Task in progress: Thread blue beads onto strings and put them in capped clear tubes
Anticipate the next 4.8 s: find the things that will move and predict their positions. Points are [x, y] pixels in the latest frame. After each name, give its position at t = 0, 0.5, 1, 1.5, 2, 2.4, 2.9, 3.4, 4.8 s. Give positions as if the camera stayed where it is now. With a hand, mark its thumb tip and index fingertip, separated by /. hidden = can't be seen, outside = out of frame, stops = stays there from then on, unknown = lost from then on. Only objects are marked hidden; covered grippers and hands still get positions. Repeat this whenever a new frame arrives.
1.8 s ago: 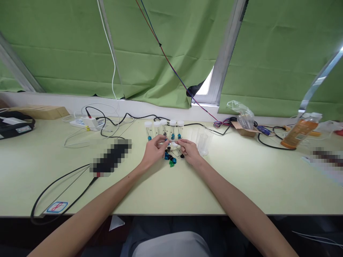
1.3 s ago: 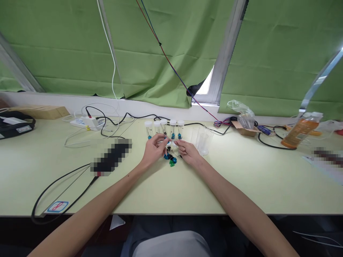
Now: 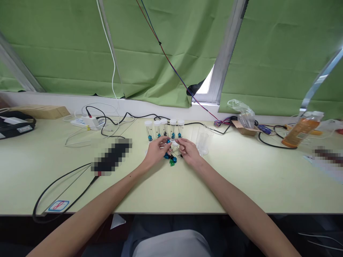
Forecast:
right hand: [177, 139]/[180, 140] [177, 139]/[180, 140] [177, 139]/[180, 141] [176, 139]/[180, 140] [176, 138]/[179, 140] [176, 138]/[178, 140] [176, 139]/[176, 141] [175, 140]/[174, 143] [170, 143]/[172, 146]

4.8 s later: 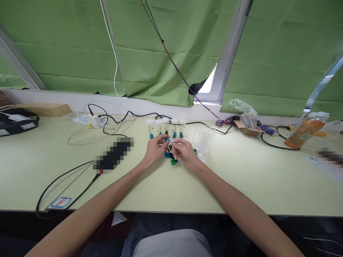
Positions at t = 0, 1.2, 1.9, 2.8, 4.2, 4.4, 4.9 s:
right hand: [171, 142]/[174, 145] [172, 143]/[173, 145] [171, 141]/[172, 143] [173, 139]/[171, 142] [174, 140]/[171, 147] [175, 137]/[172, 143] [177, 135]/[172, 138]

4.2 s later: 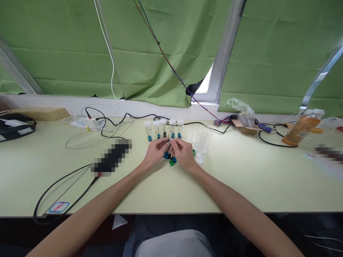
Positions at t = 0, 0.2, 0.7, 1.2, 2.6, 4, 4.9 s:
right hand: [171, 141]/[169, 148] [173, 138]/[170, 145] [175, 136]/[170, 139] [174, 137]/[170, 139] [172, 138]/[173, 143] [174, 137]/[170, 140] [169, 141]/[167, 140]

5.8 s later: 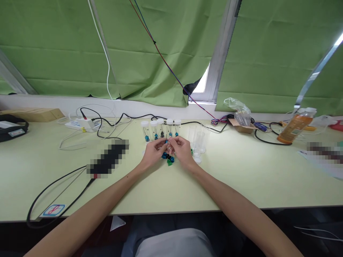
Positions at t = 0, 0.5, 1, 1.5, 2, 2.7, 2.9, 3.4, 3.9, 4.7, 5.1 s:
right hand: [170, 137]/[171, 144] [173, 136]/[170, 142] [170, 138]/[167, 140] [168, 140]/[164, 141] [166, 141]/[166, 143] [168, 140]/[169, 144] [169, 139]/[170, 146] [171, 138]/[168, 143] [170, 139]/[165, 140] [166, 143]/[164, 142] [164, 145]/[165, 145]

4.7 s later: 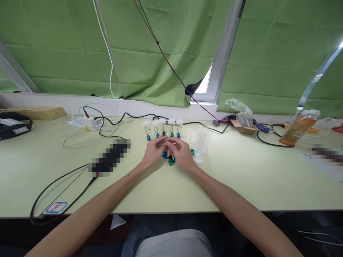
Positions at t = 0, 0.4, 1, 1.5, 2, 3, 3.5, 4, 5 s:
right hand: [168, 143]/[165, 142] [166, 144]/[166, 145] [166, 143]/[168, 146] [169, 141]/[168, 146] [173, 138]/[170, 143] [175, 137]/[172, 139] [177, 137]/[175, 138] stops

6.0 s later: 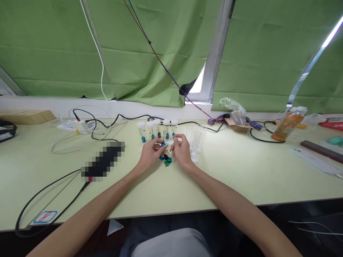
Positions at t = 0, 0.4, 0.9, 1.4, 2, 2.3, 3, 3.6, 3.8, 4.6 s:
left hand: [167, 146]/[164, 145] [168, 145]/[165, 143] [166, 142]/[163, 141] [165, 141]/[163, 142] stops
right hand: [175, 137]/[174, 138] [175, 137]/[174, 137] [176, 138]/[174, 137] [171, 147]/[169, 146] [170, 151]/[170, 153] [171, 153]/[170, 154] [171, 153]/[170, 153] [173, 146]/[170, 147] [169, 147]/[167, 149] [167, 153]/[167, 159]

